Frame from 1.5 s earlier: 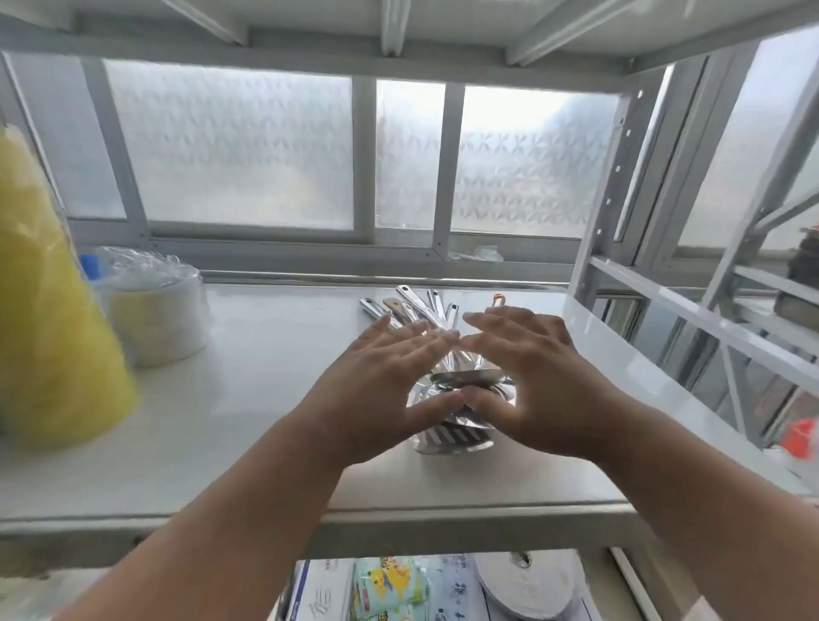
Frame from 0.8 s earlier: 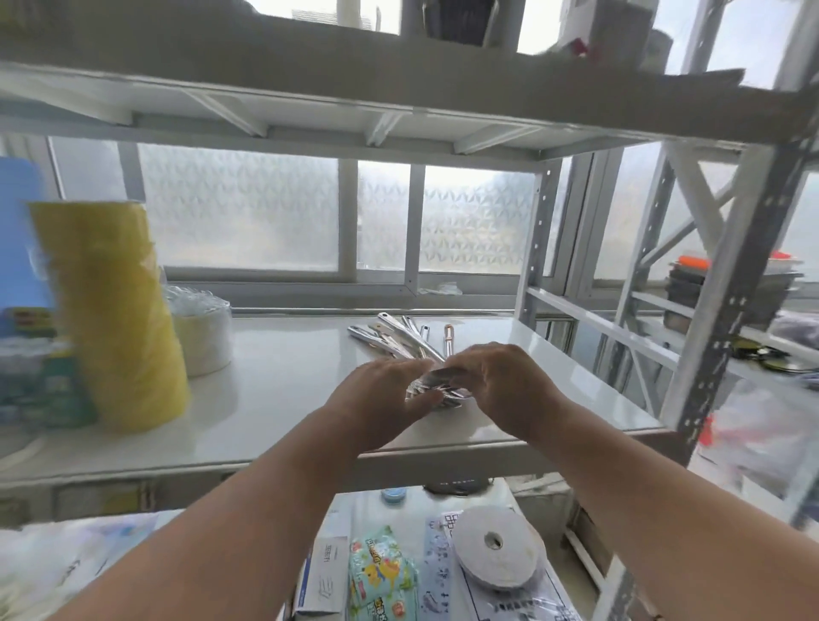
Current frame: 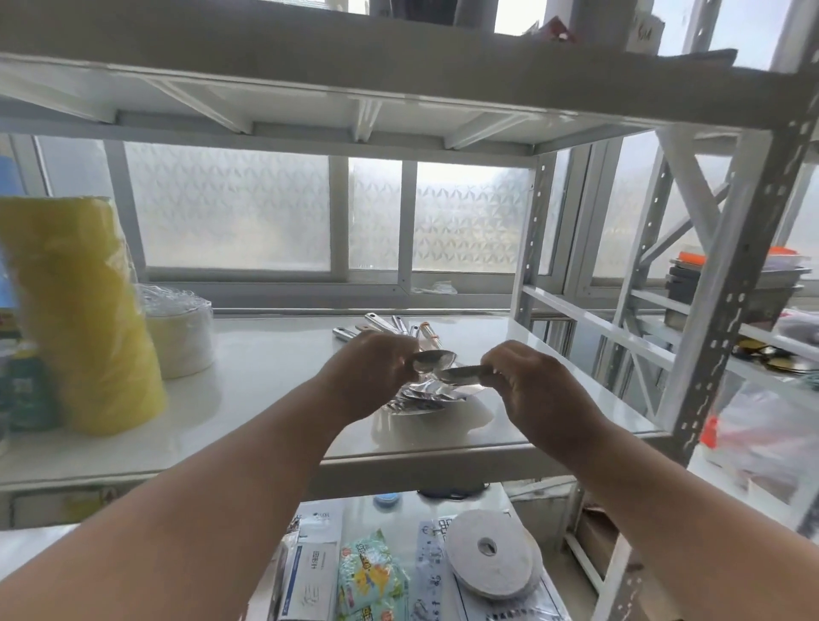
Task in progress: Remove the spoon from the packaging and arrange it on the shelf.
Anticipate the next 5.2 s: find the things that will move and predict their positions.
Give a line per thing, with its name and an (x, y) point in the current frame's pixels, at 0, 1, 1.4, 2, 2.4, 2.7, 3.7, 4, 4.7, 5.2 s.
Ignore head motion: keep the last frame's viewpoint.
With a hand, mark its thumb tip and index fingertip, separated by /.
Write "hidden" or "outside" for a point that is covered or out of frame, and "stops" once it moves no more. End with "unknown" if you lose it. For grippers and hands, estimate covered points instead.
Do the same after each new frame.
long ladle with orange-trimmed handle: (440, 350) (539, 359) (552, 356) stops
small steel soup spoon: (424, 353) (423, 352) (425, 352) (471, 327) (522, 356) (517, 373) (509, 353) (508, 352) (512, 358) (512, 358)
solid steel spatula: hidden hidden hidden hidden hidden (355, 336) (340, 347) (340, 347) (340, 347) (275, 368)
left hand: (415, 370)/(401, 374) (425, 373)/(444, 370) (429, 370)/(452, 360) (463, 373)/(468, 368) (481, 420)/(479, 368) (404, 394)/(435, 379) (393, 402)/(401, 376) (393, 403)/(401, 376) (347, 411)/(336, 409) (312, 411)/(289, 388)
right hand: (485, 375)/(488, 377) (553, 377)/(563, 385) (563, 377)/(576, 391) (486, 379)/(478, 346) (542, 387)/(544, 387) (531, 402)/(537, 398) (534, 375)/(517, 365) (532, 376)/(518, 366) (395, 410)/(388, 381) (321, 409)/(315, 387)

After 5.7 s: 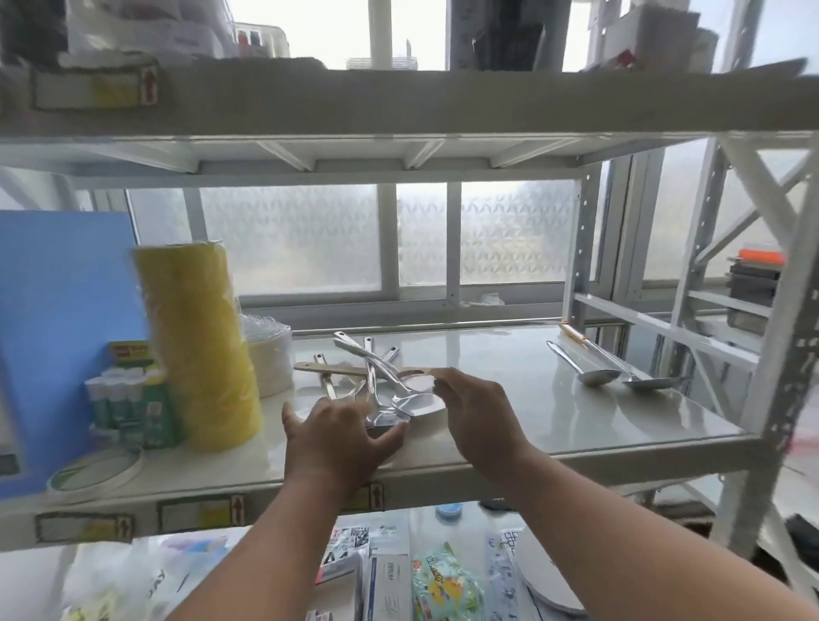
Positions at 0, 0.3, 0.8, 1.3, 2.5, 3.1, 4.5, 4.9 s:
solid steel spatula: (388, 371) (482, 330) (545, 367) stops
solid steel spatula: (383, 375) (383, 375) (383, 375) (383, 375) (401, 365) (508, 362) (489, 366) (489, 366)
solid steel spatula: (371, 382) (371, 382) (371, 382) (371, 382) (371, 382) (371, 382) (371, 382) (391, 373)
left hand: (406, 415)/(376, 416) (402, 414)/(372, 432) (400, 415)/(370, 436) (400, 414)/(370, 439) (397, 418)/(369, 427) (397, 419)/(370, 428) (402, 406)/(377, 395) (371, 384)/(363, 421)
right hand: (440, 386)/(427, 376) (527, 380)/(505, 362) (554, 406)/(549, 400) (555, 395)/(550, 398) (467, 395)/(442, 383) (520, 398)/(490, 380) (410, 439)/(397, 394) (419, 400)/(406, 402)

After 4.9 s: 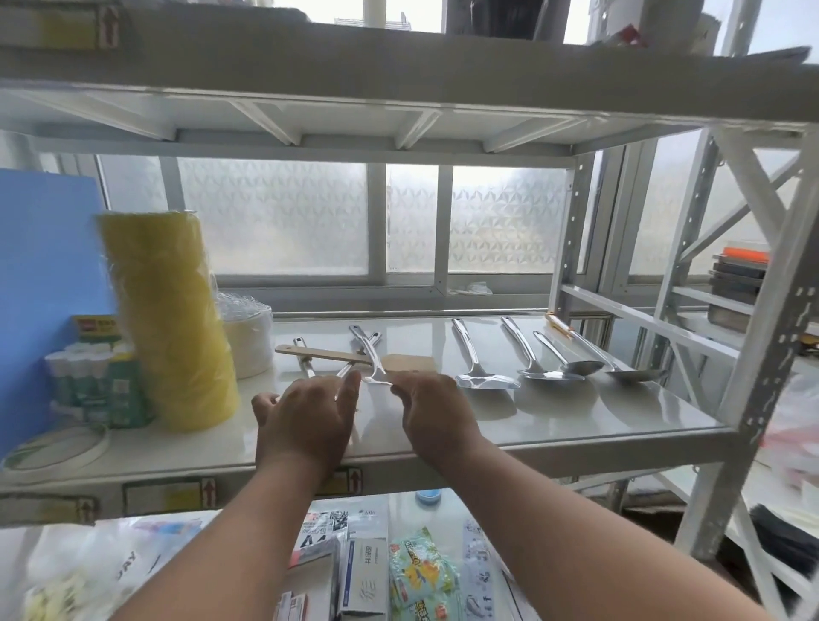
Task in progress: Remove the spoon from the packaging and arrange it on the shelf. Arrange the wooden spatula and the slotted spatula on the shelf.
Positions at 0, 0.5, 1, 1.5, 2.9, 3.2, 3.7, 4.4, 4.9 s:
solid steel spatula: (374, 359) (430, 328) (436, 349) (437, 357) stops
wooden spatula: (362, 360) (362, 360) (362, 360) (333, 360) (322, 377) (322, 377) (312, 375) (315, 373) (321, 370)
slotted steel spatula: (347, 369) (347, 369) (347, 369) (347, 369) (311, 376) (278, 384) (269, 373) (282, 369) (284, 365)
slotted steel spatula: (310, 371) (310, 371) (310, 371) (310, 371) (310, 371) (287, 391) (280, 388) (284, 382) (285, 379)
left hand: (352, 368)/(343, 406) (446, 379)/(426, 371) (430, 386)/(420, 394) (413, 417)/(400, 395) (352, 417)/(334, 389) (311, 425)/(311, 428) (309, 424)/(302, 397) (309, 428)/(304, 396) (309, 434)/(305, 399)
right hand: (401, 386)/(387, 388) (459, 366)/(447, 353) (459, 385)/(442, 382) (456, 402)/(454, 359) (475, 426)/(478, 378) (342, 437)/(338, 405) (316, 435)/(334, 411) (316, 438)/(327, 416) (355, 407)/(357, 390)

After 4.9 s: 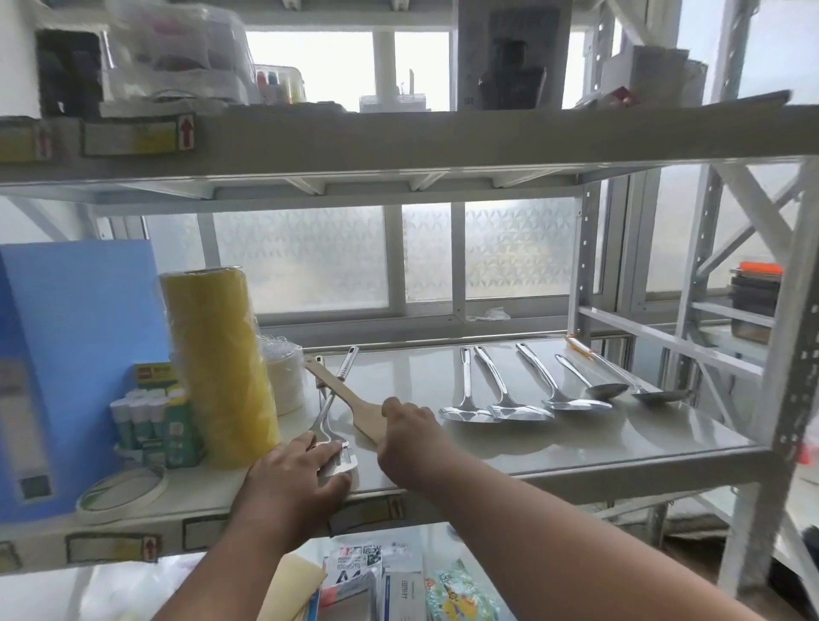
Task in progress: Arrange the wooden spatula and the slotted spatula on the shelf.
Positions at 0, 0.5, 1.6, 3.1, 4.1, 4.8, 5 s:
wooden spatula: (356, 405) (350, 404) (410, 396) stops
slotted steel spatula: (324, 415) (322, 415) (323, 412) (348, 407) (350, 400) stops
left hand: (349, 467)/(341, 432) (351, 466)/(340, 431) (349, 468)/(338, 434) (340, 434)/(345, 433) (407, 457)/(404, 426) (556, 430)/(539, 392) (578, 426)/(566, 388)
right hand: (389, 439)/(390, 423) (357, 436)/(389, 412) (394, 436)/(398, 436) (363, 455)/(351, 428) (493, 499)/(479, 451) (617, 433)/(605, 403) (643, 417)/(628, 393)

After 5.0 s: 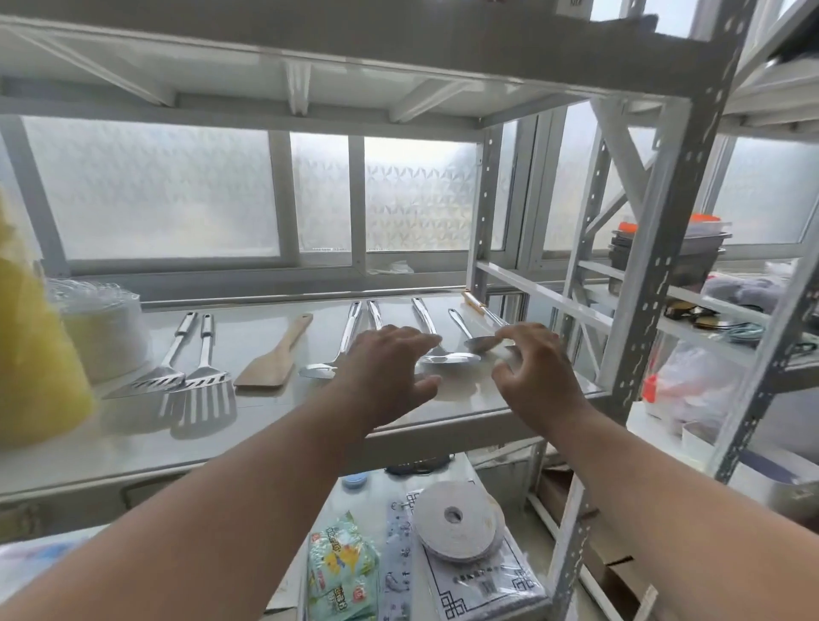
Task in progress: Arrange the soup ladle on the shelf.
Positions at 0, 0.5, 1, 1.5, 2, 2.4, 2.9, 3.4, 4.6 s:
long ladle with orange-trimmed handle: (499, 321) (503, 327) (475, 303) (408, 297) (461, 271) (522, 230) (502, 286) (496, 316) (501, 320)
small steel soup spoon: (467, 333) (467, 333) (467, 333) (467, 333) (467, 333) (467, 333) (451, 329) stops
solid steel spatula: (431, 332) (428, 330) (399, 332) stops
solid steel spatula: (377, 320) (382, 338) (377, 336) stops
left hand: (438, 379)/(435, 341) (443, 361)/(442, 369) (412, 316)/(406, 252) (341, 324)/(321, 328) (478, 348)/(470, 356) (504, 327)/(506, 300) (476, 349)/(477, 347) (470, 350)/(474, 350) (469, 348)/(475, 349)
right hand: (504, 368)/(492, 344) (534, 352)/(529, 350) (558, 342)/(565, 337) (542, 351)/(521, 319) (453, 371)/(463, 358) (523, 339)/(529, 341) (525, 346)/(535, 346) (527, 348)/(538, 351) (527, 349)/(532, 349)

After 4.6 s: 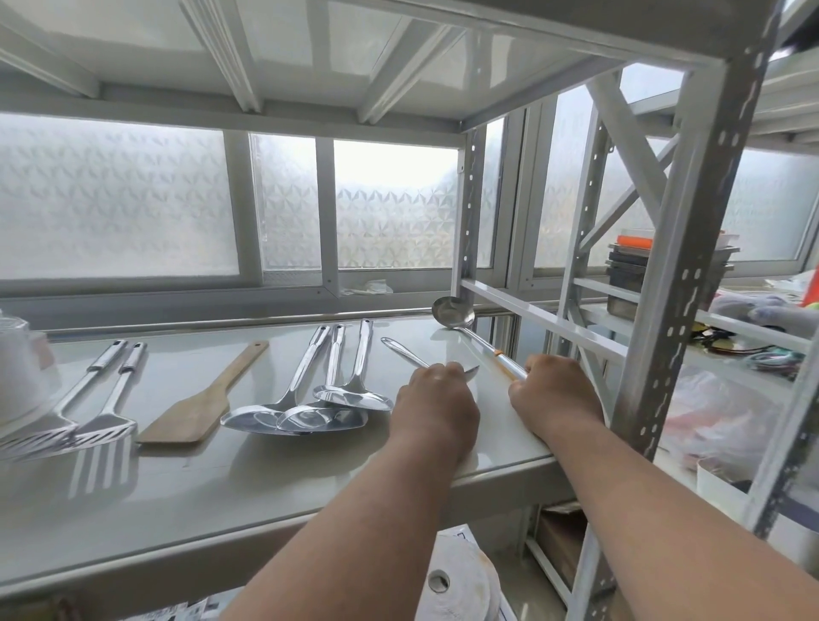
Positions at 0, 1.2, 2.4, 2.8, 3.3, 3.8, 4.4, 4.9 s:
small steel soup spoon: (421, 364) (362, 262) (439, 367) (440, 354) (446, 349) (450, 349) stops
left hand: (448, 385)/(456, 385) (350, 181)/(348, 210) (364, 412)/(360, 413) (364, 418)/(359, 410) (361, 419)/(360, 411) (360, 420)/(356, 416) (360, 421)/(358, 412) (361, 420)/(360, 409)
right hand: (521, 383)/(526, 383) (465, 394)/(465, 421) (492, 393)/(486, 388) (482, 378)/(477, 373) (463, 374)/(472, 378) (464, 371)/(470, 382) (469, 370)/(470, 379) (469, 373)/(476, 378)

